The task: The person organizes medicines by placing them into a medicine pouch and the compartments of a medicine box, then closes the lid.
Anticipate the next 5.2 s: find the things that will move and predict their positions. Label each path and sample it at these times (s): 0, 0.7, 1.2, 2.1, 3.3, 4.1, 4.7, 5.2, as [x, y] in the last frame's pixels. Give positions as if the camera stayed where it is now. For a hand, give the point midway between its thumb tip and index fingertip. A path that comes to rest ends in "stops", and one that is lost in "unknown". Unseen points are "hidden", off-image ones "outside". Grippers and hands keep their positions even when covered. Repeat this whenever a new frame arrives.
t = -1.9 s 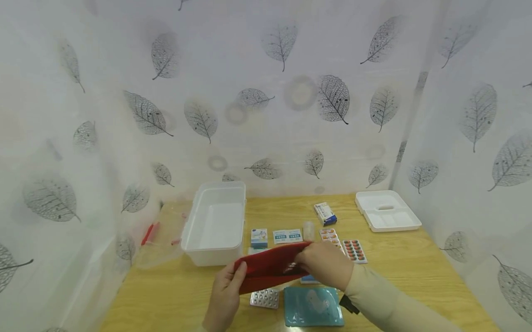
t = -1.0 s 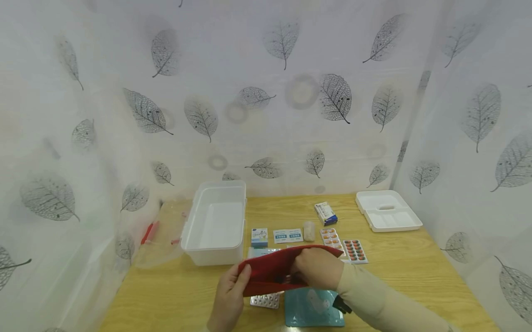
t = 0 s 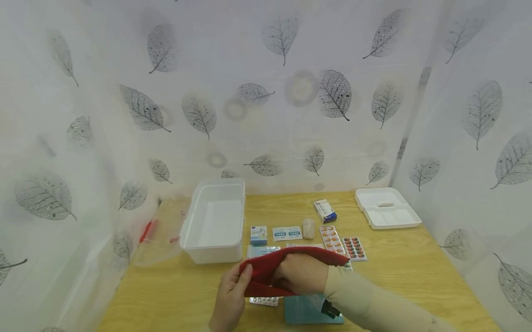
blister pack of red and dark capsules: [353, 248] [353, 248] [353, 248] [354, 248] [356, 245] [354, 226] [321, 245] [289, 268]
left hand: [256, 265] [241, 263] [231, 261] [229, 261] [230, 260] [232, 259] [234, 261] [238, 263]
right hand: [273, 288] [297, 260] [351, 223] [362, 244] [359, 248] [360, 224] [325, 246] [295, 266]

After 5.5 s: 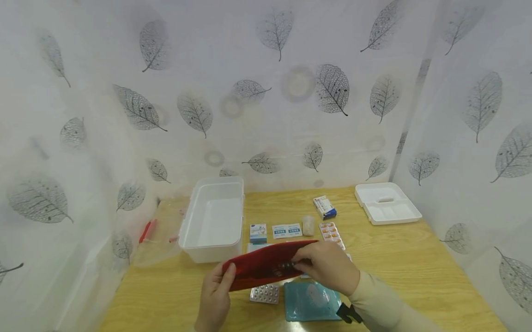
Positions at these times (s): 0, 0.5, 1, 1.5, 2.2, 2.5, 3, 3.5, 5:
red fabric medicine pouch: [268, 264] [270, 266] [271, 268] [264, 262] [249, 260] [245, 253] [246, 253] [248, 263] [257, 262]
blister pack of red and dark capsules: [287, 267] [280, 271] [278, 275] hidden hidden hidden hidden hidden hidden
teal flat packet: [313, 302] [313, 302] [313, 302] [313, 302] [313, 302] [313, 302] [313, 301] [313, 301] [323, 269]
left hand: [238, 264] [242, 264] [241, 263] [227, 260] [212, 258] [208, 254] [207, 254] [210, 262] [220, 262]
right hand: [292, 267] [299, 274] [303, 279] [301, 261] [329, 285] [327, 291] [324, 295] [323, 293] [350, 260]

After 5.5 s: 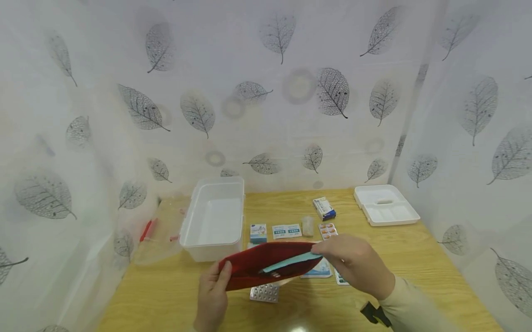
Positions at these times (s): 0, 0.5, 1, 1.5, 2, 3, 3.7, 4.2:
red fabric medicine pouch: [268, 263] [270, 263] [272, 263] [276, 265] [270, 264] [237, 254] [239, 256] [242, 257]
teal flat packet: [291, 262] [275, 268] [277, 267] [277, 272] [277, 273] hidden hidden hidden
white and blue Surgical packet: [318, 269] [318, 269] [318, 269] [318, 269] [318, 269] [318, 269] [310, 257] [310, 260]
left hand: [234, 261] [242, 260] [243, 260] [245, 260] [236, 259] [199, 254] [202, 256] [205, 256]
right hand: [318, 253] [300, 258] [298, 260] [294, 270] [292, 269] [318, 241] [314, 251] [316, 254]

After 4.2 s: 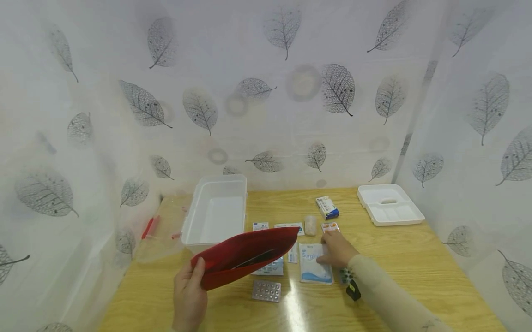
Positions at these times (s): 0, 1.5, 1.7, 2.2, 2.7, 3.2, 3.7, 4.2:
red fabric medicine pouch: [244, 256] [255, 260] [255, 259] [258, 260] [260, 260] [261, 262] [267, 261] [268, 260]
white and blue Surgical packet: [315, 263] [356, 243] [356, 241] [351, 255] [344, 253] [332, 236] [315, 248] [297, 258]
left hand: [207, 256] [216, 258] [216, 258] [221, 259] [226, 257] [229, 257] [231, 258] [235, 258]
right hand: [319, 254] [362, 229] [363, 227] [355, 238] [343, 248] [329, 237] [311, 237] [301, 252]

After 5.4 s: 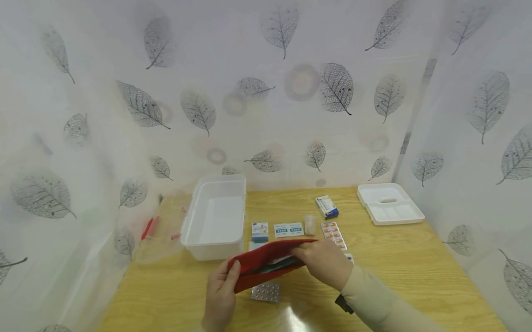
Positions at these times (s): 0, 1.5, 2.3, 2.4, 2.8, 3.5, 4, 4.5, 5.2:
red fabric medicine pouch: [269, 264] [231, 240] [231, 243] [230, 242] [232, 242] [235, 244] [238, 240] [245, 250] [265, 257]
white and blue Surgical packet: [280, 260] [250, 230] [250, 231] [250, 231] [251, 231] [255, 233] [258, 230] [268, 239] [285, 249]
light blue packet with green stripe: [257, 246] [257, 246] [266, 261] [265, 261] [266, 261] [272, 258] [291, 249] [321, 209] [319, 213]
left hand: [242, 260] [192, 239] [190, 242] [190, 242] [192, 242] [197, 243] [196, 243] [202, 248] [229, 249]
right hand: [301, 255] [298, 237] [272, 255] [272, 255] [273, 256] [280, 247] [302, 238] [341, 213] [347, 224]

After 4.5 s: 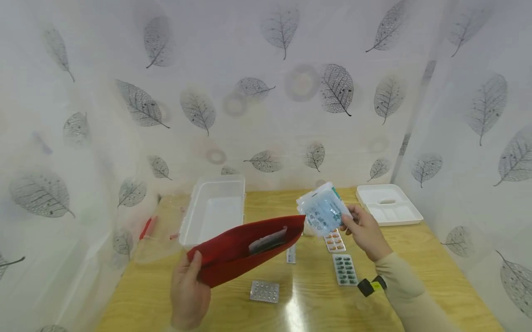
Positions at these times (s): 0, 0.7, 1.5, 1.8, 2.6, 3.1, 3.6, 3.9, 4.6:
red fabric medicine pouch: [245, 250] [265, 258] [271, 259] [272, 258] [271, 259] [272, 259] [267, 258] [262, 253] [251, 249]
white and blue Surgical packet: [268, 240] [285, 249] hidden hidden hidden hidden hidden hidden hidden
light blue packet with green stripe: [323, 210] [326, 218] [300, 250] [299, 246] [291, 251] [286, 255] [287, 251] [285, 244] [275, 240]
left hand: [202, 249] [229, 249] [237, 250] [237, 250] [241, 251] [244, 251] [235, 248] [224, 246] [213, 244]
right hand: [341, 214] [347, 225] [325, 244] [325, 240] [307, 250] [302, 255] [305, 249] [324, 235] [351, 251]

